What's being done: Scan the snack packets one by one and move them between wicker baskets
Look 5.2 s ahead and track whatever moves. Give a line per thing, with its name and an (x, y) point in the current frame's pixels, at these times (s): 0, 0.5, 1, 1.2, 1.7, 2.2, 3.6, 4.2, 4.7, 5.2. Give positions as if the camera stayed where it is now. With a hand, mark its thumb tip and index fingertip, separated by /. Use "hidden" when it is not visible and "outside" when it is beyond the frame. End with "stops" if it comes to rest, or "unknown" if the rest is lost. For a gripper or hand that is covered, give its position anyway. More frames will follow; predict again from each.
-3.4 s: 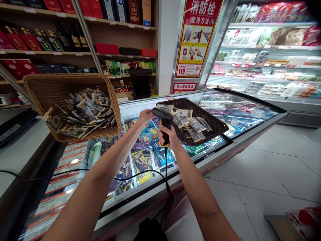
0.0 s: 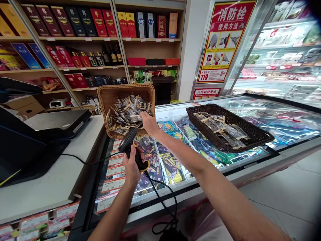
black and yellow barcode scanner: (131, 147) (146, 149) (158, 150) (161, 151) (161, 153) (159, 153) (140, 148) (148, 149) (153, 151) (153, 150)
small snack packet: (136, 118) (167, 127) (173, 128) (173, 128) (174, 127) (174, 127) hidden hidden hidden hidden
small snack packet: hidden hidden hidden hidden hidden hidden (146, 109) (167, 128) (170, 129) (171, 128)
left hand: (136, 145)/(138, 146) (150, 147)/(150, 150) (160, 151)/(161, 158) (162, 153)/(164, 159) (158, 154)/(164, 161) (157, 154)/(163, 161) (135, 147)/(144, 148) (146, 149)/(153, 155) (153, 153)/(155, 159) (153, 151)/(155, 157)
right hand: (143, 118)/(140, 119) (172, 123)/(176, 127) (179, 120)/(180, 128) (180, 119)/(181, 127) (180, 119)/(181, 126) (181, 118)/(183, 127) (146, 116)/(142, 119) (173, 119)/(172, 122) (176, 120)/(175, 123) (177, 119)/(176, 122)

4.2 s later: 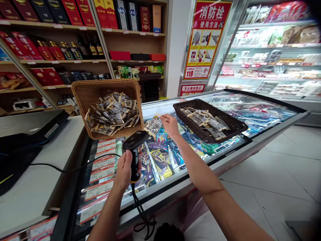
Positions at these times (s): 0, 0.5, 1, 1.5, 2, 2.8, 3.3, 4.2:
black and yellow barcode scanner: (134, 149) (140, 150) (139, 149) (136, 150) (133, 149) (119, 148) (128, 148) (139, 150)
small snack packet: (154, 126) (157, 126) (158, 125) (187, 108) hidden hidden hidden hidden
small snack packet: hidden hidden hidden hidden hidden (121, 115) (150, 125) (154, 126)
left hand: (131, 150)/(140, 155) (138, 152)/(143, 158) (138, 151)/(143, 156) (132, 149)/(140, 152) (131, 147)/(136, 154) (116, 147)/(126, 148) (124, 148)/(133, 150) (139, 150)/(141, 158)
right hand: (160, 116)/(159, 120) (162, 116)/(161, 120) (163, 116)/(163, 118) (197, 106)/(194, 108) (176, 111)/(176, 109) (124, 117)/(124, 117) (151, 123)/(153, 124) (157, 124)/(160, 126)

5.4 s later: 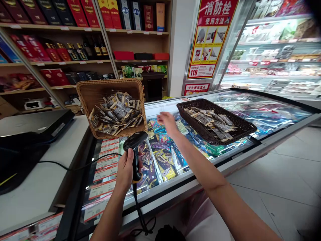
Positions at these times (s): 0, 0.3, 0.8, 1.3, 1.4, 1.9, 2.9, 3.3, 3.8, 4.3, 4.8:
black and yellow barcode scanner: (134, 149) (121, 149) (119, 148) (128, 148) (129, 147) (130, 148) (138, 149) (148, 153) (148, 153) (136, 151) (130, 148)
small snack packet: hidden (126, 121) (134, 121) (151, 121) (152, 126) (160, 126) (162, 130) (163, 131) (164, 130) (183, 112) hidden
left hand: (133, 148)/(138, 156) (117, 146)/(127, 151) (114, 148)/(127, 149) (124, 147)/(133, 149) (126, 147)/(134, 149) (126, 148)/(134, 148) (135, 149)/(142, 155) (148, 154)/(149, 162) (147, 156)/(146, 165) (132, 150)/(142, 151) (128, 147)/(135, 151)
right hand: (160, 116)/(161, 114) (133, 124)/(128, 126) (140, 122)/(138, 123) (154, 127)/(158, 124) (157, 123)/(160, 123) (158, 123)/(162, 122) unknown

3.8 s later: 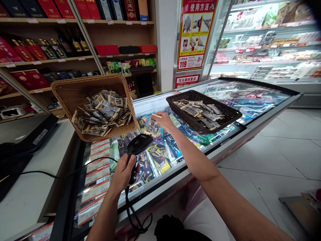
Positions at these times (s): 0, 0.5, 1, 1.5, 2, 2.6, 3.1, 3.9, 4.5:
black and yellow barcode scanner: (137, 151) (125, 150) (117, 148) (114, 148) (112, 149) (114, 148) (130, 147) (127, 147) (122, 148)
small snack packet: (153, 126) (171, 106) hidden hidden hidden hidden hidden hidden hidden
small snack packet: hidden hidden hidden hidden (109, 109) (125, 115) (146, 122) (169, 103) hidden
left hand: (135, 154)/(137, 162) (119, 149)/(132, 150) (113, 148)/(124, 150) (110, 148)/(121, 152) (104, 150)/(120, 152) (109, 148)/(121, 151) (130, 151)/(132, 161) (125, 150)/(131, 154) (120, 149)/(125, 158)
right hand: (148, 115)/(153, 119) (176, 97)/(175, 101) (188, 93)/(191, 90) (164, 98)/(161, 96) (108, 115)/(109, 108) (125, 115)/(133, 119) (148, 119)/(152, 122) (173, 104)/(173, 107) (163, 102)/(161, 101)

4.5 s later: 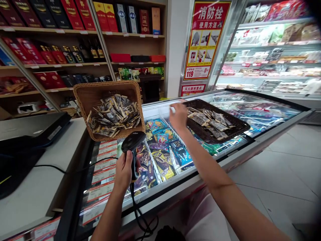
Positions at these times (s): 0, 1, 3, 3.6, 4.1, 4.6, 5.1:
black and yellow barcode scanner: (132, 149) (133, 149) (137, 149) (127, 148) (138, 149) stops
small snack packet: hidden hidden hidden (129, 124) (155, 127) stops
left hand: (131, 149)/(134, 159) (130, 151)/(135, 157) (135, 150)/(139, 157) (123, 148)/(130, 152) (138, 151)/(138, 161) (139, 152)/(141, 160) (140, 153)/(143, 159)
right hand: (172, 109)/(170, 107) (144, 111)/(140, 112) unknown

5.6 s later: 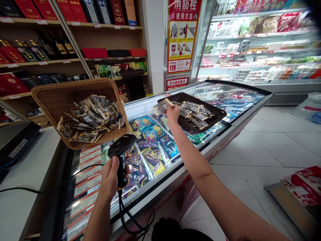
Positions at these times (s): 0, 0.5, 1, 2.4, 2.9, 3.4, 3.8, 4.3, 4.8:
black and yellow barcode scanner: (121, 154) (114, 154) (105, 154) (122, 155) (124, 155) (122, 154) (117, 155) (106, 156) (111, 155)
small snack packet: hidden hidden (112, 124) (142, 128) (140, 127) (144, 121) (170, 102) hidden hidden
small snack packet: hidden hidden hidden hidden hidden hidden hidden (113, 110) (132, 127)
left hand: (117, 155)/(125, 160) (110, 154)/(119, 161) (100, 154)/(112, 158) (120, 154)/(126, 161) (122, 156)/(127, 162) (120, 154)/(126, 160) (111, 155)/(122, 159) (98, 156)/(115, 159) (105, 154)/(118, 159)
right hand: (167, 103)/(168, 106) (140, 112)/(138, 111) (120, 123)/(117, 125) (145, 121)/(144, 121) (144, 118)/(145, 121) (150, 111)/(148, 113) (173, 95)/(170, 93) (112, 119)/(112, 120) (135, 118)/(135, 120)

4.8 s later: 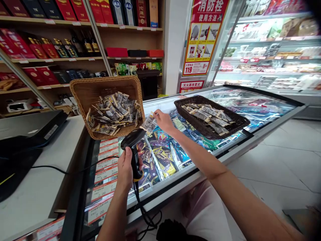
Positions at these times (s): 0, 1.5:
black and yellow barcode scanner: (133, 147) (152, 153)
small snack packet: (149, 124) (191, 110)
left hand: (130, 146)/(138, 152) (152, 151)/(154, 161)
right hand: (153, 115)/(152, 117) (201, 105)/(198, 107)

